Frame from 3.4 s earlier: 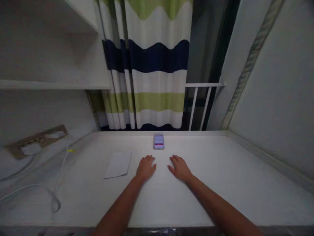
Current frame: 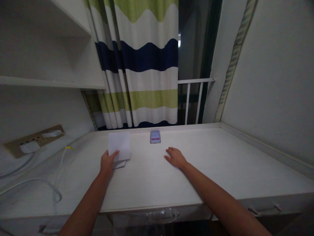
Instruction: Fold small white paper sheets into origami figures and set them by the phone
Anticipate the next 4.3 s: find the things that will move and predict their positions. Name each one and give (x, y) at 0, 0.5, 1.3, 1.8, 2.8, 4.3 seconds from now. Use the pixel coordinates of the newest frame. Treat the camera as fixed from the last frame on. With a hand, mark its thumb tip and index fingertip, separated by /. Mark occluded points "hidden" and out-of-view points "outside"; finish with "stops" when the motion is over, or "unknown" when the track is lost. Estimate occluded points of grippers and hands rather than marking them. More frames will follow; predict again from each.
small white paper sheet: (120, 147) (157, 144) (158, 151) (158, 150) (157, 150) (158, 146)
left hand: (119, 150)/(117, 149) (157, 148)/(157, 145) (155, 154)/(157, 151) (155, 154)/(157, 151) (149, 146)/(153, 149) (159, 148)/(159, 148)
right hand: (165, 156)/(166, 151) (162, 144)/(164, 146) (163, 152)/(164, 152) (164, 152)/(165, 153) (165, 147)/(162, 148) (161, 147)/(163, 150)

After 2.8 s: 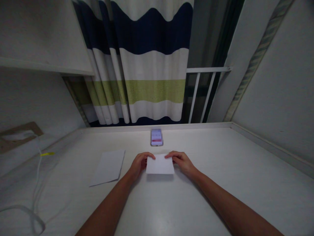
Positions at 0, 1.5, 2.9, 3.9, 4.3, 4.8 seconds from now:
small white paper sheet: (160, 165) (161, 158) (163, 158) (160, 154) stops
left hand: (150, 156)/(154, 159) (162, 159)/(161, 157) (161, 157)/(161, 160) (158, 154)/(159, 157) stops

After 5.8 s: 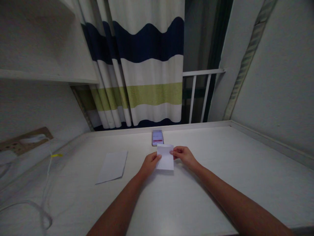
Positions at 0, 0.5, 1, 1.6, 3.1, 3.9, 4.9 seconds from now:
right hand: (170, 152)/(171, 154) (171, 151)/(173, 151) (172, 148)/(172, 149) (169, 154)/(170, 153) (166, 157)/(165, 157) (168, 153)/(167, 152) (168, 152)/(168, 154)

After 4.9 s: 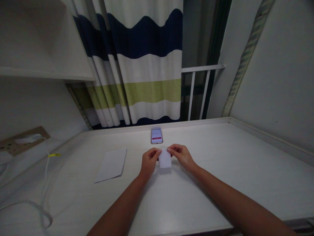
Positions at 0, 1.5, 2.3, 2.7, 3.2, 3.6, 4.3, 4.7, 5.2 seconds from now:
small white paper sheet: (165, 159) (165, 158) (167, 156) (167, 155) (167, 154) (169, 153) (163, 153) (164, 154) (162, 152)
left hand: (162, 151)/(162, 155) (162, 151)/(163, 153) (163, 152)/(164, 156) (163, 153)/(164, 157) (163, 154)/(164, 156) (164, 155)/(164, 157) (157, 151)/(158, 148) (163, 154)/(163, 150) (166, 155)/(165, 150)
right hand: (167, 150)/(167, 152) (167, 150)/(167, 150) (169, 147)/(170, 149) (170, 146)/(171, 148) (171, 145)/(171, 147) (172, 144)/(173, 146) (167, 152)/(166, 144) stops

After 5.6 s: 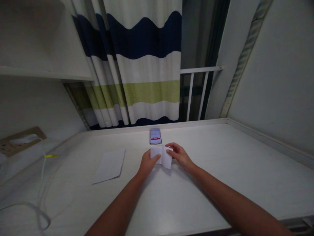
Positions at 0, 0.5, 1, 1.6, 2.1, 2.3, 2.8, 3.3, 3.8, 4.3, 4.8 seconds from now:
small white paper sheet: (162, 156) (163, 162) (162, 163) (159, 164) (160, 163) (160, 163) (161, 155) (163, 157) (165, 158) (165, 158) (163, 156)
left hand: (161, 155)/(159, 151) (162, 156)/(161, 155) (159, 153)/(159, 158) (158, 152)/(157, 155) (158, 151)/(158, 155) (158, 151)/(158, 153) (164, 158)/(162, 153) (165, 160)/(164, 155) (166, 162)/(166, 157) (166, 161)/(165, 155) (164, 158)/(163, 153)
right hand: (167, 152)/(166, 147) (165, 155)/(165, 154) (164, 154)/(162, 152) (166, 160)/(157, 158) (162, 158)/(158, 155) (162, 159)/(162, 153) (164, 155)/(164, 150) (165, 151)/(166, 153) stops

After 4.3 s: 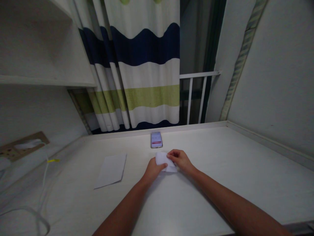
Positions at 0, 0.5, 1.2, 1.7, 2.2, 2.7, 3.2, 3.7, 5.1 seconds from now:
small white paper sheet: (166, 162) (165, 159) (162, 157) (164, 160) (168, 164) (169, 165) (167, 166) (167, 169) (167, 171)
left hand: (167, 165)/(166, 159) (165, 162)/(164, 157) (163, 159)/(161, 155) (164, 161)/(163, 157) (166, 160)/(166, 151) (166, 159)/(169, 154) (166, 157)/(167, 155) (167, 161)/(168, 167) (168, 161)/(167, 168)

